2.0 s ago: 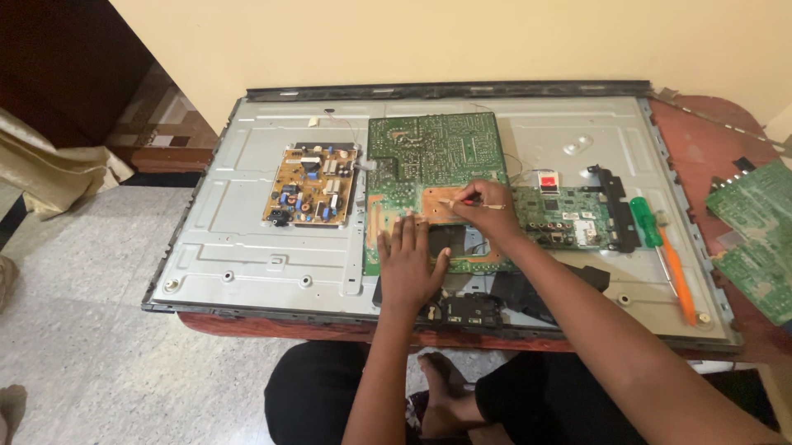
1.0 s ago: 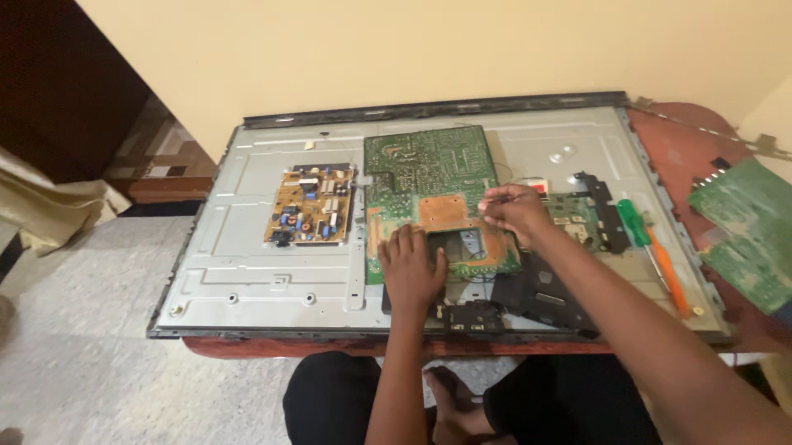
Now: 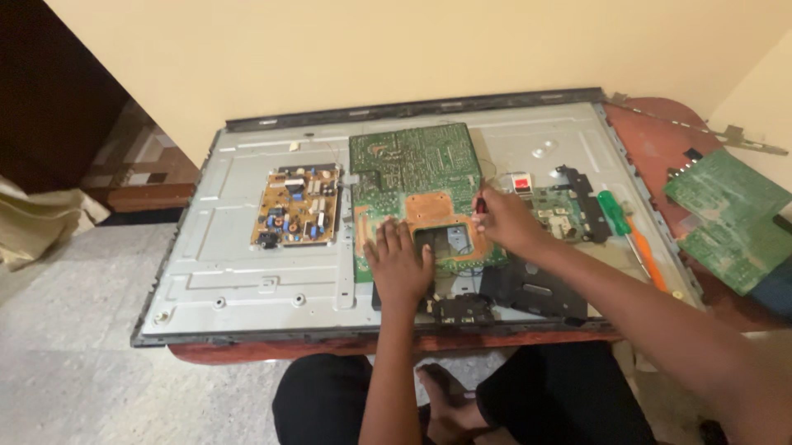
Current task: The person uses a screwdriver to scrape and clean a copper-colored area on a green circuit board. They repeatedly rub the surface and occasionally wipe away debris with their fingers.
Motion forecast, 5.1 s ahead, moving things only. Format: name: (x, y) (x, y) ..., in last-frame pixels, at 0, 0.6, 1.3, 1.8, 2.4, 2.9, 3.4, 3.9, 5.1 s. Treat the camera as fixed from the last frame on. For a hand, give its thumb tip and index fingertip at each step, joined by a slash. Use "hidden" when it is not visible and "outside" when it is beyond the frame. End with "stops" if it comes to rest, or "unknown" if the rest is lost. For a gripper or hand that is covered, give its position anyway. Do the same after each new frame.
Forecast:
small red-and-black screwdriver: (480, 205) (479, 203) (486, 206) (489, 186) (422, 189) (455, 203) (458, 204) stops
left hand: (427, 246)/(402, 220) (424, 244)/(399, 220) (423, 245)/(398, 219) (481, 280)/(462, 257) (464, 286)/(454, 261) (391, 253)/(356, 254) (371, 254)/(355, 248) (341, 252)/(343, 251) (335, 277)/(330, 254)
right hand: (482, 226)/(481, 204) (472, 217)/(477, 206) (475, 219)/(481, 213) (471, 199)/(482, 195) (412, 200)/(417, 196) (439, 208)/(443, 202) (440, 209)/(445, 206) stops

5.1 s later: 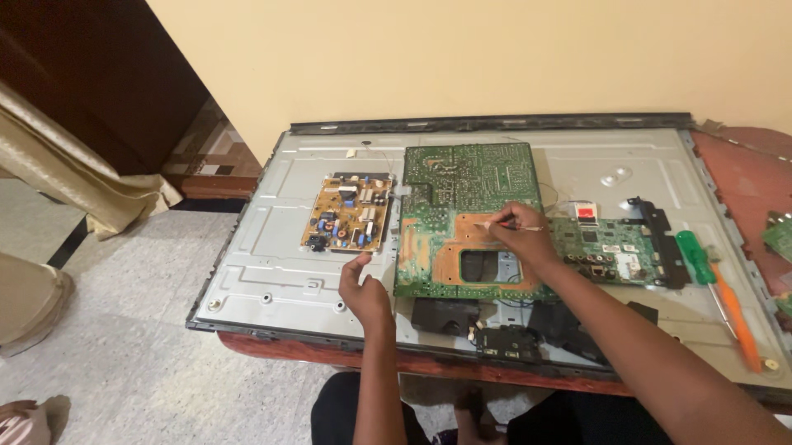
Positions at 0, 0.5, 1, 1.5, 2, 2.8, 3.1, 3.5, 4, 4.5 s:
left hand: (370, 282)/(367, 259) (381, 266)/(383, 267) (385, 270)/(386, 269) (388, 282)/(392, 291) (387, 279)/(394, 287) (375, 273)/(397, 284) (381, 270)/(390, 284) (390, 259)/(404, 264) (376, 262)/(400, 269) (398, 264)/(401, 269)

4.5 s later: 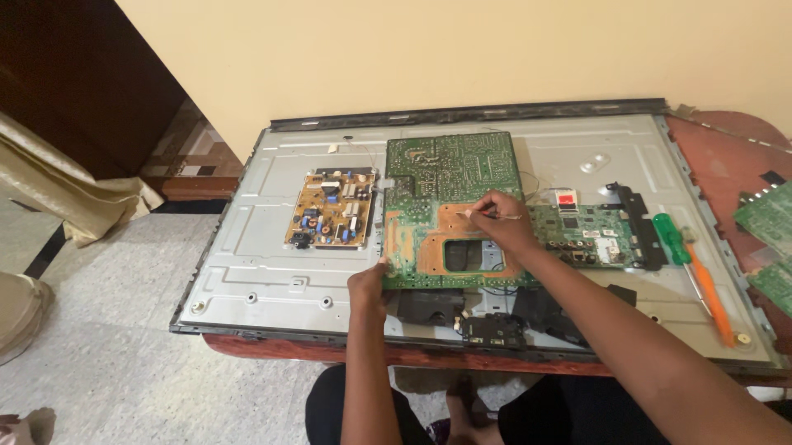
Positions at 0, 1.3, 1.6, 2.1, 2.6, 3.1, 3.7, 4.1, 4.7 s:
small red-and-black screwdriver: (489, 215) (490, 215) (492, 215) (493, 216) (497, 215) (494, 213) (489, 220) (473, 222) (479, 220)
left hand: (384, 259)/(388, 264) (376, 257)/(386, 253) (370, 258)/(388, 248) (376, 251)/(391, 249) (378, 246)/(394, 241) (375, 244)/(394, 236) (391, 249)/(379, 245) (481, 285)/(489, 273) (478, 299)/(493, 271)
right hand: (469, 213)/(475, 211) (469, 215)/(475, 214) (470, 214)/(476, 212) (471, 214)/(478, 211) (475, 213)/(480, 211) (475, 213)/(480, 211) (470, 220)/(477, 216) (458, 228)/(468, 224) (465, 226)/(467, 222)

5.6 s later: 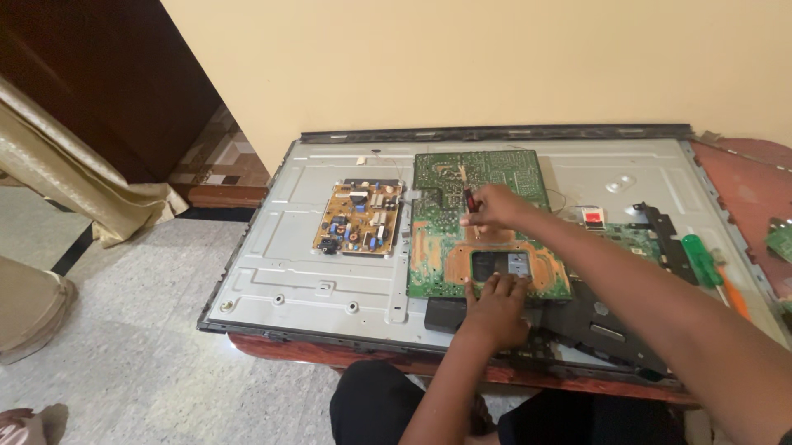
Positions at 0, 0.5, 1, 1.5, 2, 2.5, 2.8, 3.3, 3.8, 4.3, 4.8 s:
small red-and-black screwdriver: (469, 200) (464, 207) (481, 214) (480, 215) (491, 208) (497, 207) (496, 207) (497, 209) (494, 209) (492, 201) (527, 205)
right hand: (463, 224)/(479, 222) (466, 227)/(468, 219) (473, 228)/(474, 223) (472, 231)/(472, 224) (481, 216)/(481, 212) (481, 216)/(481, 211) (482, 216)/(482, 212) (482, 217)/(481, 214) (481, 214)/(478, 213) (487, 207)/(492, 202) (531, 205)/(522, 199)

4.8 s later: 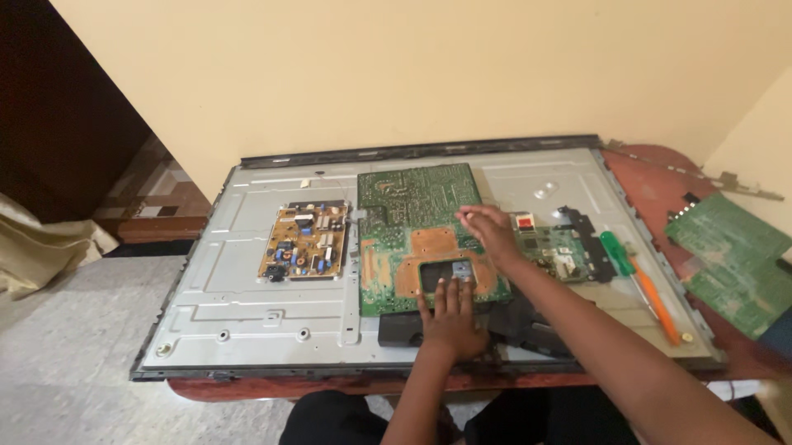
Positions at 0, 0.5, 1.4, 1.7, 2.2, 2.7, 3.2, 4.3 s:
small red-and-black screwdriver: (468, 216) (469, 249) (463, 253) (460, 251) (476, 243) (478, 245) (474, 245) (484, 237)
right hand: (471, 216)/(463, 211) (455, 249)/(451, 242) (455, 257)/(451, 249) (454, 257)/(450, 250) (465, 246)/(461, 242) (466, 248)/(462, 245) (463, 254)/(461, 249) (470, 240)/(472, 238)

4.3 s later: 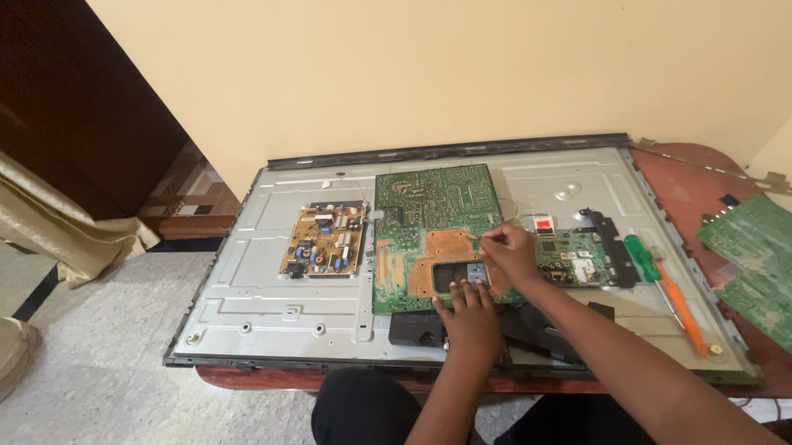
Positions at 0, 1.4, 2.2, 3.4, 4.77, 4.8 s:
small red-and-black screwdriver: (497, 239) (499, 238) (477, 220) (459, 222) (478, 234) (477, 235)
right hand: (483, 241)/(485, 239) (504, 230)/(502, 228) (465, 228)/(471, 213) (456, 242)/(456, 218) (465, 249)/(475, 224) (465, 250)/(475, 224)

